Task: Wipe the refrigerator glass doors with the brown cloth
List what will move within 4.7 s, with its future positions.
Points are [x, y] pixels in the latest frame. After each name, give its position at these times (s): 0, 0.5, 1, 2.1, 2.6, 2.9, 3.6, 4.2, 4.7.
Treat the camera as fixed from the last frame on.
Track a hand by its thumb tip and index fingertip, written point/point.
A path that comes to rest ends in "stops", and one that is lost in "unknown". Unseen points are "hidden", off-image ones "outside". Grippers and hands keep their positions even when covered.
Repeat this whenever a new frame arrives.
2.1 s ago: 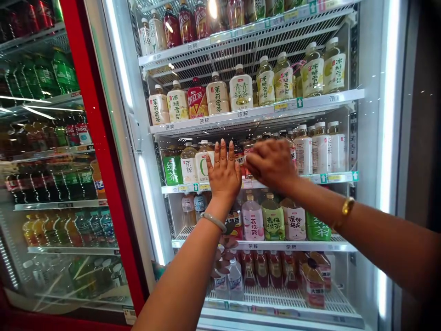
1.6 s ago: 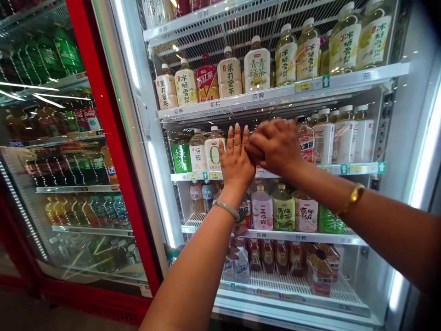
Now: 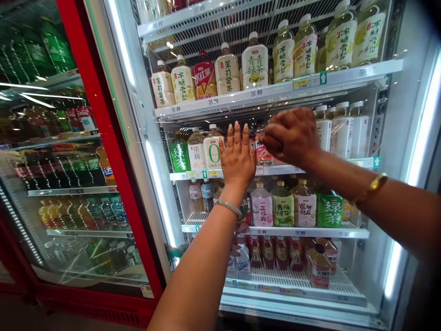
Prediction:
brown cloth: [271, 141] [263, 119] [262, 100] [222, 129] [216, 125] [220, 157] [203, 153] [186, 131] [186, 138]
left hand: [249, 147]/[246, 126] [249, 148]/[245, 126] [249, 147]/[245, 126] [216, 149]/[214, 130] [215, 150]/[213, 131] [214, 151]/[212, 132] [183, 158]/[175, 140] stops
right hand: [261, 139]/[266, 134] [256, 116]/[263, 109] [254, 101]/[262, 95] [216, 130]/[221, 125] [209, 124]/[219, 118] [214, 152]/[221, 150] [196, 150]/[202, 148] [180, 132]/[187, 126] [179, 138]/[185, 133]

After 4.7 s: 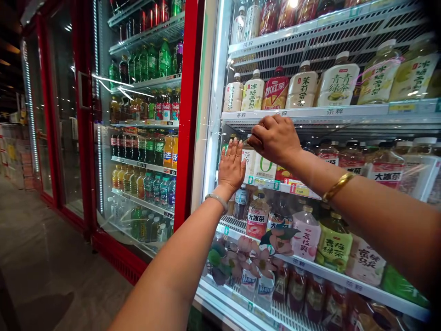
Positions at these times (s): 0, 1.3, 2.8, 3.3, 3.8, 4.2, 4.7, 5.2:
brown cloth: [256, 141] [303, 157] [299, 146] [287, 119] [275, 93] [283, 8] outside outside
left hand: [244, 161]/[242, 142] [245, 161]/[244, 141] [285, 140]/[287, 120] [284, 123]/[286, 106] [264, 90]/[264, 69] [255, 47]/[256, 15] [250, 44]/[251, 13] [270, 46]/[271, 11]
right hand: [251, 139]/[254, 136] [292, 165]/[293, 160] [292, 147]/[289, 143] unknown

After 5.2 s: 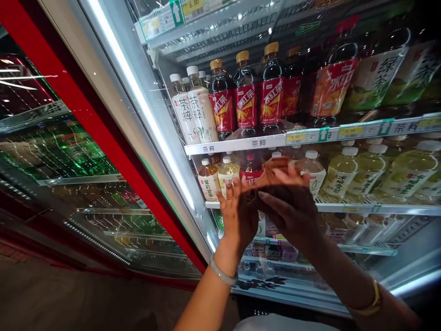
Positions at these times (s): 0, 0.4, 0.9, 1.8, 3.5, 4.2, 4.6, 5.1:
brown cloth: [276, 178] [302, 171] [334, 168] [364, 196] [434, 190] outside outside outside
left hand: [250, 204]/[243, 181] [258, 206]/[257, 185] [281, 210]/[286, 186] [314, 220]/[329, 195] [361, 204]/[384, 174] [398, 205]/[422, 174] [405, 208]/[439, 176] [408, 213]/outside
right hand: [266, 206]/[259, 198] [287, 194]/[290, 187] [320, 190]/[328, 180] [321, 215]/[326, 213] [402, 202]/[431, 204] outside outside outside

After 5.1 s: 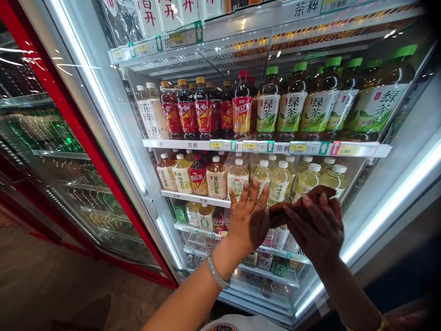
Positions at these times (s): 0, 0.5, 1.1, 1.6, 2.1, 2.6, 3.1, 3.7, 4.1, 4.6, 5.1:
brown cloth: [303, 205] [312, 203] [333, 209] [334, 217] [337, 200] [361, 156] [398, 93] [401, 79] outside [402, 39] [415, 21]
left hand: [261, 210]/[266, 186] [275, 213]/[284, 188] [292, 214]/[302, 189] [298, 207]/[311, 181] [301, 199]/[313, 174] [318, 160]/[337, 119] [344, 119]/[372, 55] [338, 123]/[378, 59] [343, 97]/[385, 23] [297, 100]/[312, 37] [274, 103]/[285, 41]
right hand: [288, 212]/[288, 205] [295, 216]/[295, 211] [314, 218]/[315, 213] [327, 219]/[327, 213] [328, 210]/[319, 203] [359, 161]/[359, 149] [381, 111]/[381, 95] [356, 121]/[356, 105] [410, 37]/[427, 30] [365, 68]/[371, 70] [372, 53]/outside

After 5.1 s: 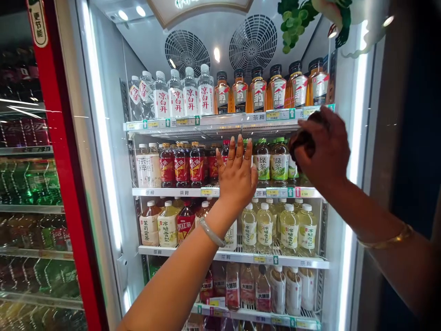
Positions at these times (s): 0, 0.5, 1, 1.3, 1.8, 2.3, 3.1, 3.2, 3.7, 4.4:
brown cloth: [307, 138] [277, 151] [253, 157] [227, 125] [200, 125] [180, 130] [144, 168] [147, 158] [122, 169] [100, 136]
left hand: [251, 167]/[252, 139] [231, 167]/[230, 140] [217, 170]/[214, 144] [210, 167]/[206, 141] [187, 168]/[178, 143] [168, 169]/[158, 145] [137, 176]/[132, 154] [133, 177]/[127, 155] [114, 183]/[107, 162] [104, 176]/[96, 154]
right hand: [295, 146]/[296, 123] [264, 162]/[264, 158] [238, 173]/[239, 171] [214, 141]/[218, 140] [189, 143]/[195, 142] [170, 150]/[176, 146] [136, 184]/[136, 178] [138, 178]/[138, 173] [112, 185]/[114, 181] [90, 158]/[95, 154]

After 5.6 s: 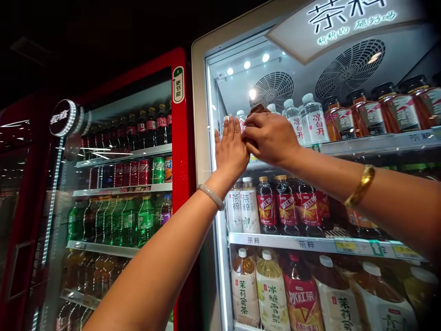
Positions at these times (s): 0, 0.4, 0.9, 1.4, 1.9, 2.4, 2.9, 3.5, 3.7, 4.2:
brown cloth: [256, 118] [280, 114] [316, 111] [345, 106] [397, 96] outside outside outside outside outside
left hand: [241, 138]/[236, 118] [255, 128]/[252, 107] [265, 125]/[260, 103] [300, 119]/[297, 94] [332, 110]/[328, 83] [396, 99]/[393, 67] outside outside outside outside
right hand: [246, 133]/[244, 130] [265, 128]/[264, 117] [296, 123]/[293, 115] [326, 116]/[321, 107] [375, 106]/[367, 96] outside/[434, 78] outside outside outside outside

